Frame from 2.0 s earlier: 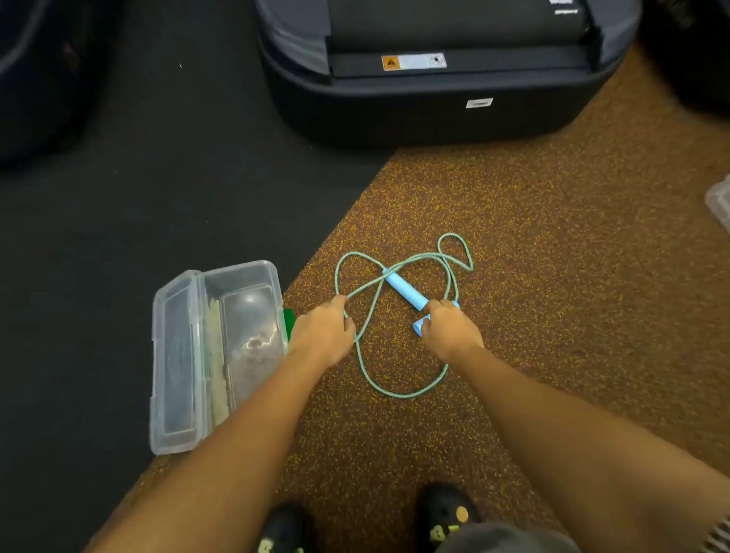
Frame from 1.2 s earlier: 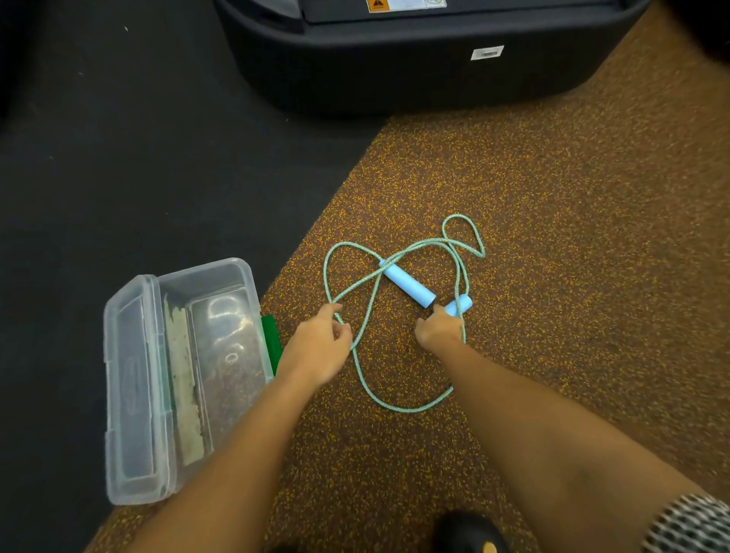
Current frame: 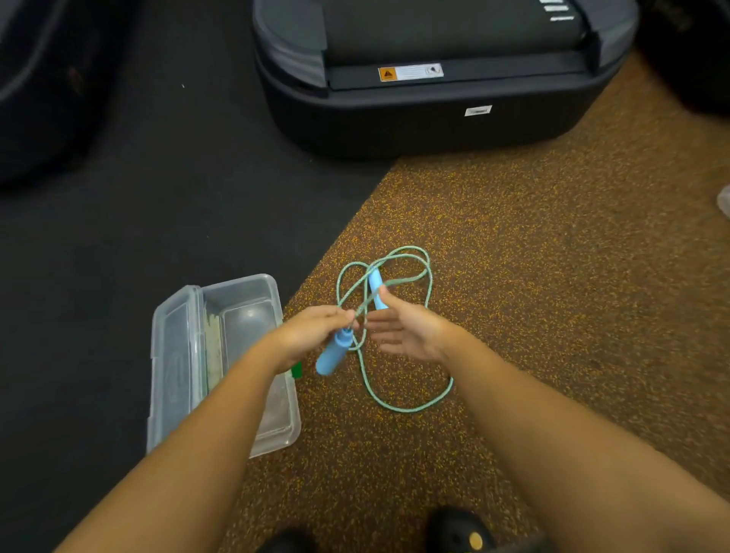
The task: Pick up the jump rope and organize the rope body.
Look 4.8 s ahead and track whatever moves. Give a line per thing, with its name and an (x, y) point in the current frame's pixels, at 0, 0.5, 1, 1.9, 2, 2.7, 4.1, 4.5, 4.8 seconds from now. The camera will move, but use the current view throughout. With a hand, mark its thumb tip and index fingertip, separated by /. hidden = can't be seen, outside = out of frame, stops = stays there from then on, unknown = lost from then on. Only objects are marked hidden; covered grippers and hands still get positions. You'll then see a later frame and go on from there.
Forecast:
green jump rope with blue handles: (374, 306) (380, 304) (372, 305) (367, 316) (373, 318) (391, 288) (407, 284) (395, 291) (370, 304)
left hand: (356, 314)/(361, 328) (376, 367)/(377, 372) (355, 253)/(353, 283) (342, 218)/(370, 220) (360, 225)/(382, 264) (331, 246)/(323, 280) (371, 302)/(367, 335) (359, 216)/(370, 240) (277, 190)/(308, 182)
right hand: (375, 290)/(362, 319) (413, 263)/(400, 264) (382, 272)/(394, 242) (347, 265)/(356, 290) (351, 254)/(361, 286) (399, 209)/(435, 239) (517, 73)/(516, 80) (394, 212)/(395, 237) (318, 243)/(312, 286)

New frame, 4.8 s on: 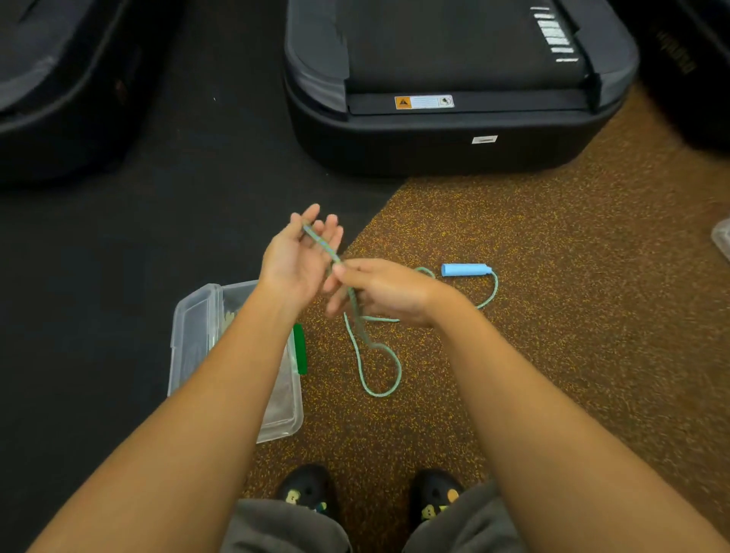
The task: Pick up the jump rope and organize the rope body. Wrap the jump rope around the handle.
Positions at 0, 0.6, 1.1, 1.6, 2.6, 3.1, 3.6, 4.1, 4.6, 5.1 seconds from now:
green jump rope with blue handles: (372, 312) (403, 286) (397, 293) (384, 270) (413, 298) (376, 338) (382, 323) (369, 325) (354, 301) (365, 314)
left hand: (300, 210)/(327, 205) (367, 258)/(367, 288) (376, 250)/(387, 284) (353, 177)/(376, 203) (371, 273)/(362, 317) (363, 246)/(364, 271) (380, 270)/(394, 304) (361, 254)/(367, 280) (325, 231)/(333, 217) (365, 263)/(399, 280)
right hand: (332, 258)/(325, 294) (506, 186)/(455, 202) (392, 202)/(367, 218) (335, 298)/(324, 312) (478, 186)/(446, 202) (336, 350)/(344, 304) (351, 263)/(368, 286) (358, 279)/(351, 285) (356, 301)/(364, 311) (351, 260)/(385, 270)

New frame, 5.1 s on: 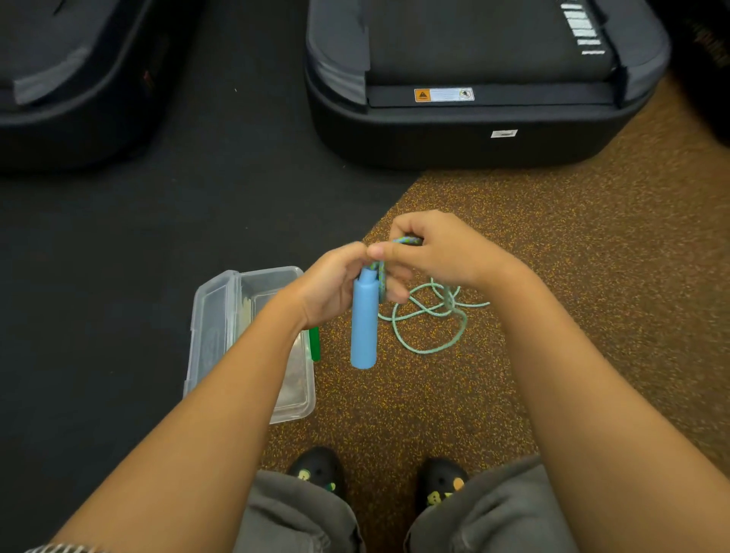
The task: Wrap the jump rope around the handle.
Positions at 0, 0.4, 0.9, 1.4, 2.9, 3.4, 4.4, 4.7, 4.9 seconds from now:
green jump rope with blue handles: (381, 301) (367, 303) (354, 283) (356, 289) (346, 288) (362, 293) (363, 288) (371, 290) (364, 292)
left hand: (382, 252)/(415, 269) (387, 236)/(412, 274) (358, 228)/(385, 216) (356, 242)/(369, 225) (367, 244)/(381, 233) (378, 227)/(398, 295) (381, 254)/(397, 259) (382, 226)/(409, 283) (394, 240)/(393, 278)
right hand: (369, 249)/(401, 260) (368, 225)/(397, 259) (375, 241)/(387, 273) (369, 307)/(397, 313) (371, 300)/(361, 304) (369, 250)/(390, 253) (373, 287)/(370, 295) (387, 246)/(396, 247) (387, 237)/(394, 247)

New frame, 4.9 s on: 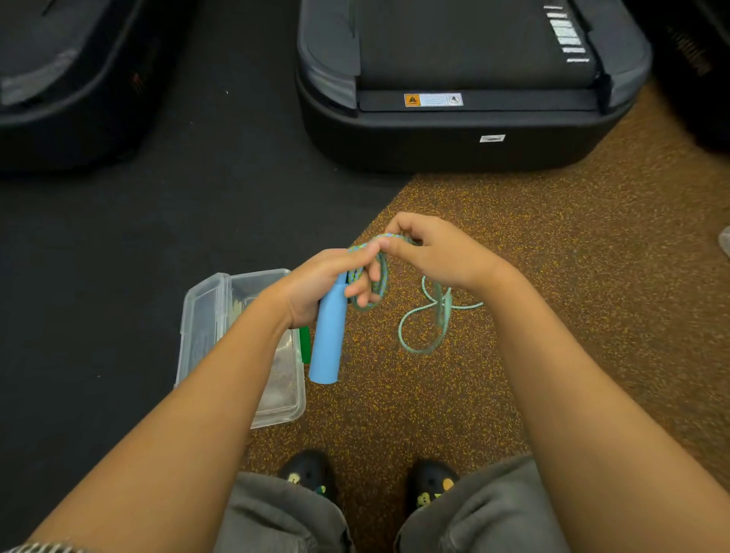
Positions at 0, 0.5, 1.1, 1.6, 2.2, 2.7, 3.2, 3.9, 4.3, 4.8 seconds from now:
green jump rope with blue handles: (351, 294) (351, 289) (345, 282) (340, 280) (348, 297) (341, 295) (350, 279) (346, 290) (324, 268) (325, 280)
left hand: (380, 242)/(379, 280) (362, 233)/(391, 235) (362, 232)/(381, 218) (347, 242)/(368, 218) (362, 224)/(404, 300) (364, 237)/(368, 268) (332, 201)/(376, 216) (391, 257)/(382, 289) (353, 235)/(336, 264) (365, 247)/(365, 275)
right hand: (374, 240)/(381, 249) (366, 244)/(344, 255) (363, 251)/(343, 262) (360, 285)/(363, 299) (350, 271)/(375, 277) (361, 236)/(366, 257) (363, 303)/(367, 305) (377, 256)/(376, 225) (420, 236)/(426, 267) (373, 274)/(363, 258)

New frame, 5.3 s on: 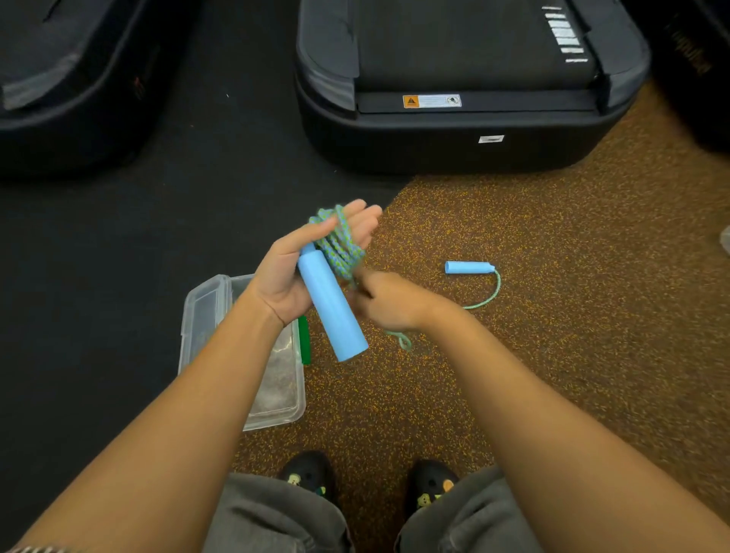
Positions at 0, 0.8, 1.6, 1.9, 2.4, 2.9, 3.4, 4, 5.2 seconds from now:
green jump rope with blue handles: (335, 271) (348, 296) (335, 262) (340, 253) (343, 285) (335, 275) (338, 273) (351, 290) (347, 291)
left hand: (343, 223)/(372, 209) (382, 241)/(400, 302) (347, 214)/(376, 228) (363, 238)/(381, 233) (354, 234)/(374, 236) (341, 212)/(367, 229) (366, 252)/(377, 232) (389, 226)/(395, 274) (381, 243)/(387, 291)
right hand: (346, 291)/(339, 290) (363, 241)/(374, 247) (353, 297)/(364, 301) (318, 289)/(324, 283) (338, 313)/(359, 326) (375, 256)/(375, 280) (348, 294)/(350, 299) (370, 219)/(388, 241) (377, 256)/(372, 266)

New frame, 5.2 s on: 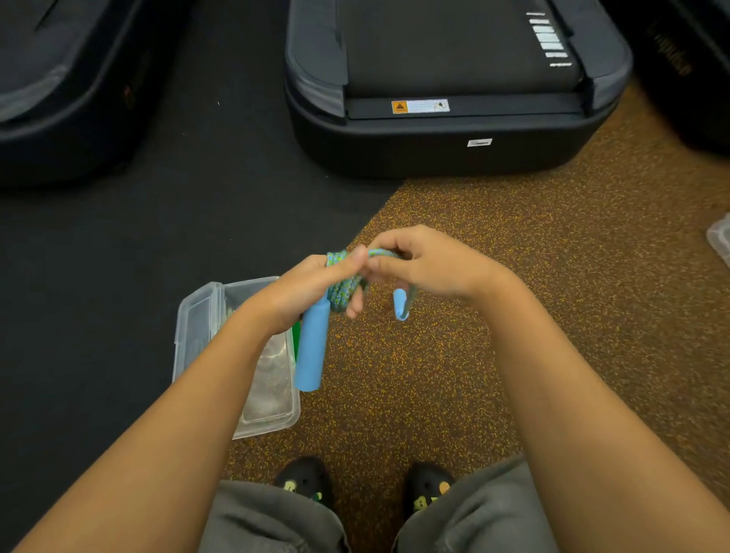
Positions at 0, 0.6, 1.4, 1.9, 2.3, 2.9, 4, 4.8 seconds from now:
green jump rope with blue handles: (335, 296) (326, 266) (340, 299) (336, 293) (324, 266) (326, 264) (325, 268) (344, 276)
left hand: (368, 248)/(375, 295) (310, 203)/(347, 201) (357, 225)/(375, 300) (350, 245)/(349, 261) (325, 216)/(340, 204) (330, 223)/(338, 208) (327, 222)/(356, 211) (376, 232)/(380, 260)
right hand: (364, 261)/(360, 272) (350, 268)/(344, 287) (337, 272)/(365, 266) (360, 226)/(369, 259) (357, 280)/(351, 286) (360, 284)/(365, 295) (337, 293)/(335, 298) (347, 270)/(364, 266)

